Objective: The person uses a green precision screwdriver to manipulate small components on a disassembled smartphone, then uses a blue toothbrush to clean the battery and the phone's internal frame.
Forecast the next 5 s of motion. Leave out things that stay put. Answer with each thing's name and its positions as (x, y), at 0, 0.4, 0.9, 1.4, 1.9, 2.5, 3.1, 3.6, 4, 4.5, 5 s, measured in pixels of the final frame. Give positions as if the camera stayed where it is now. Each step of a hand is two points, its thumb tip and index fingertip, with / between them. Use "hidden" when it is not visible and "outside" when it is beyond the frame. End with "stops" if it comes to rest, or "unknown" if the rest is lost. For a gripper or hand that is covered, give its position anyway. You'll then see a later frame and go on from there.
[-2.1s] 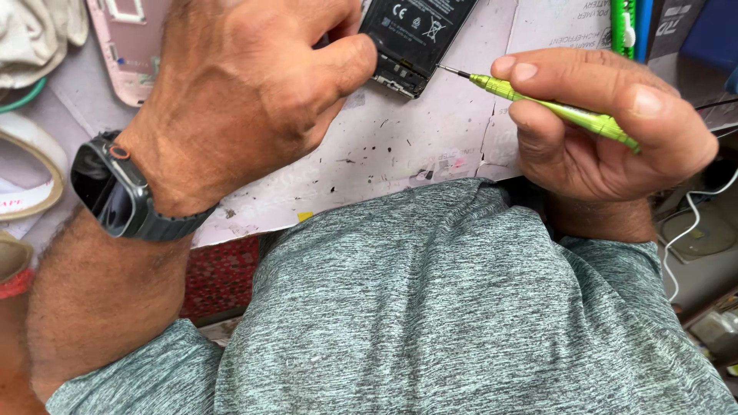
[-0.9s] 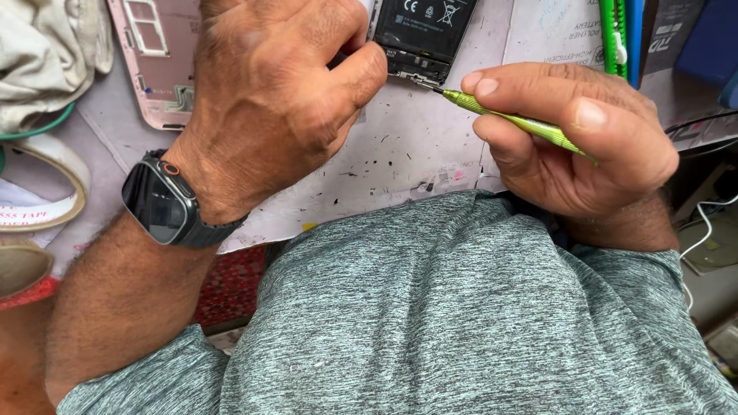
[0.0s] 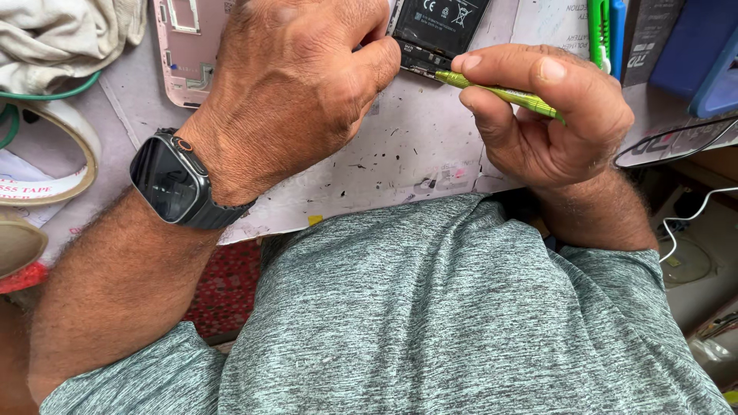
green precision screwdriver: (498, 92) (488, 91) (452, 79) (456, 77) (448, 85) (458, 75) (454, 73) (453, 81) (468, 79) (467, 83) (487, 78)
opened smartphone with black battery: (438, 23) (435, 23) (424, 16) (414, 23) (436, 25) (410, 21) (432, 19) (441, 21) (438, 21) (440, 22) (416, 24)
right hand: (466, 103)/(552, 58) (459, 97)/(512, 47) (457, 93)/(493, 52) (458, 86)/(472, 53) (454, 103)/(477, 66) (471, 78)/(483, 46) (457, 106)/(482, 58) (464, 104)/(479, 71) (461, 100)/(490, 56) (455, 108)/(481, 59) (476, 81)/(506, 46)

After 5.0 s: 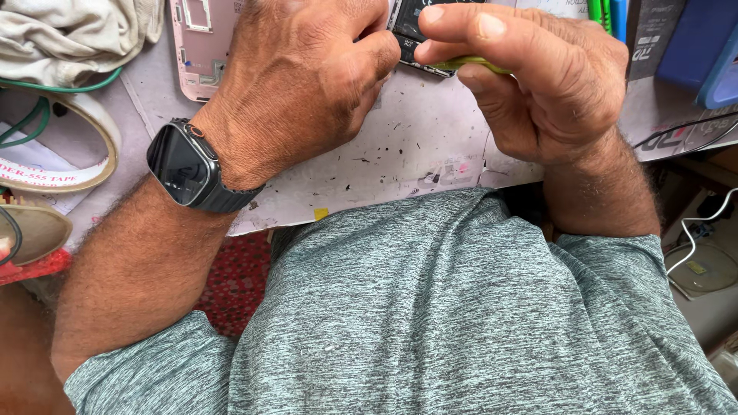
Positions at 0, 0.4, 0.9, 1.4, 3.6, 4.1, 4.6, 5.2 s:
green precision screwdriver: (475, 63) (447, 65) (434, 67) (464, 61) (315, 41) (302, 15) outside outside
opened smartphone with black battery: (413, 21) (438, 16) (425, 18) (402, 24) hidden outside stops
right hand: (468, 70)/(487, 29) (452, 88)/(474, 44) (440, 87)/(462, 46) (437, 90)/(454, 48) (304, 64)/outside (273, 53)/outside outside outside

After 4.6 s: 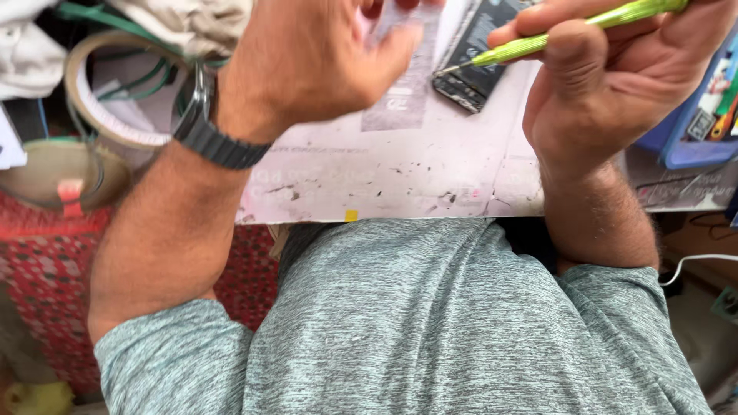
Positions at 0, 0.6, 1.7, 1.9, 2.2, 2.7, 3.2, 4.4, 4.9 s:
green precision screwdriver: (553, 37) (556, 36) (567, 60) (579, 67) (579, 74) (568, 66) (565, 69) (553, 105) (547, 106)
left hand: (401, 37)/(405, 17) (463, 92)/(458, 68) (462, 87)/(437, 85) (457, 83)/(437, 85) (459, 79)/(442, 83) (455, 80)/(439, 81) (446, 80)/(421, 85) (427, 89)/(427, 86) (429, 89)/(425, 88)
right hand: (578, 44)/outside (583, 29)/outside (563, 69)/outside (574, 82)/(665, 9) (563, 95)/(665, 17) (549, 86)/(642, 11) (539, 89)/(636, 19) (518, 117)/(595, 75) (516, 115)/(586, 77)

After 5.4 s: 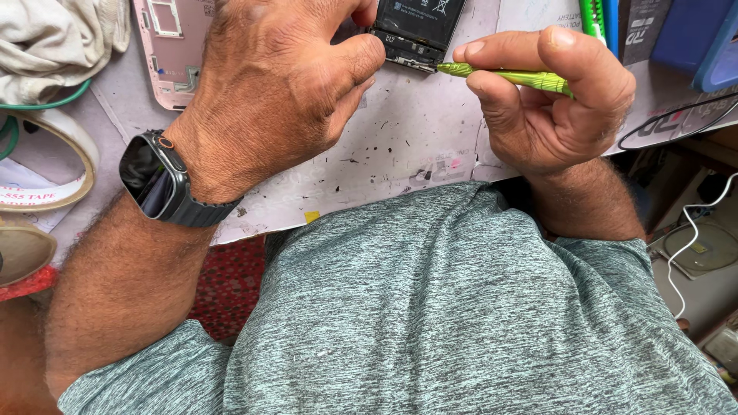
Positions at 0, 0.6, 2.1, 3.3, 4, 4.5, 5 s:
green precision screwdriver: (510, 76) (460, 95) (471, 107) (488, 103) (500, 90) (502, 92) (469, 96)
opened smartphone with black battery: (417, 20) (415, 24) (417, 37) (426, 30) stops
left hand: (355, 71)/(349, 72) (355, 65)/(358, 68) (359, 75)/(362, 73) (365, 77)/(366, 70) (366, 80)/(367, 66) (368, 82)/(366, 69) (362, 81)/(359, 71)
right hand: (474, 89)/(558, 37) (446, 107)/(471, 69) (448, 109)/(477, 71) (454, 108)/(489, 67) (470, 87)/(506, 45) (465, 92)/(502, 51) (460, 112)/(492, 68)

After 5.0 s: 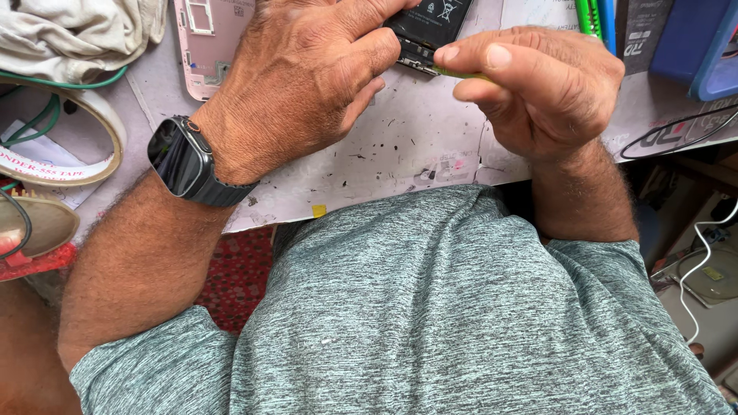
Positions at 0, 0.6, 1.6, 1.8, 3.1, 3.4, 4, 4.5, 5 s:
green precision screwdriver: (475, 76) (473, 72) (454, 76) (449, 77) (477, 69) (477, 74) (454, 70) (462, 67) (465, 79)
opened smartphone with black battery: (434, 21) (432, 20) (432, 25) (426, 26) (408, 21) (397, 4) (390, 2) (375, 11) (338, 60)
left hand: (377, 71)/(374, 61) (373, 70)/(368, 62) (371, 70)/(367, 59) (371, 70)/(367, 59) (373, 69)/(370, 59) (368, 71)/(374, 57) (369, 63)/(373, 55) (369, 64)/(363, 59) (361, 52)/(365, 51)
right hand: (467, 95)/(496, 46) (476, 90)/(495, 43) (464, 92)/(482, 48) (447, 105)/(469, 66) (462, 75)/(495, 30) (457, 82)/(482, 32) (427, 97)/(454, 52) (439, 96)/(477, 41) (453, 95)/(498, 32)

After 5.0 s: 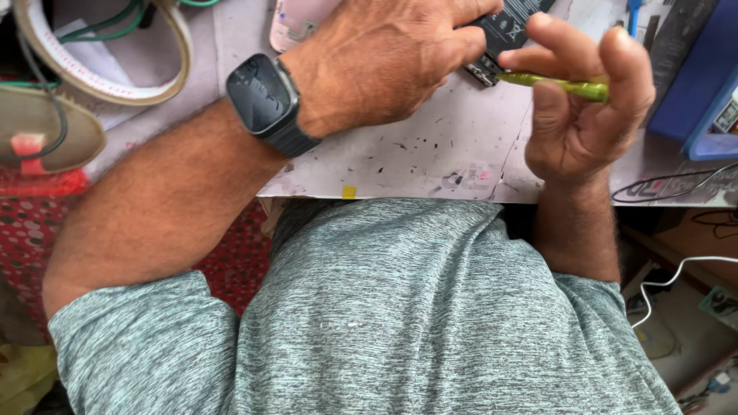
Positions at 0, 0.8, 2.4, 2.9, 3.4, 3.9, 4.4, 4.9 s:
green precision screwdriver: (553, 84) (517, 121) (423, 47) (394, 35) (615, 13) (563, 6) (569, 12) (608, 39)
opened smartphone with black battery: (512, 23) outside stops
left hand: (448, 52)/(450, 52) (483, 90)/(495, 56) unknown
right hand: (534, 98)/(598, 49) (496, 124)/(552, 52) (425, 67)/outside (389, 51)/outside outside outside (626, 4)/outside (604, 55)/outside

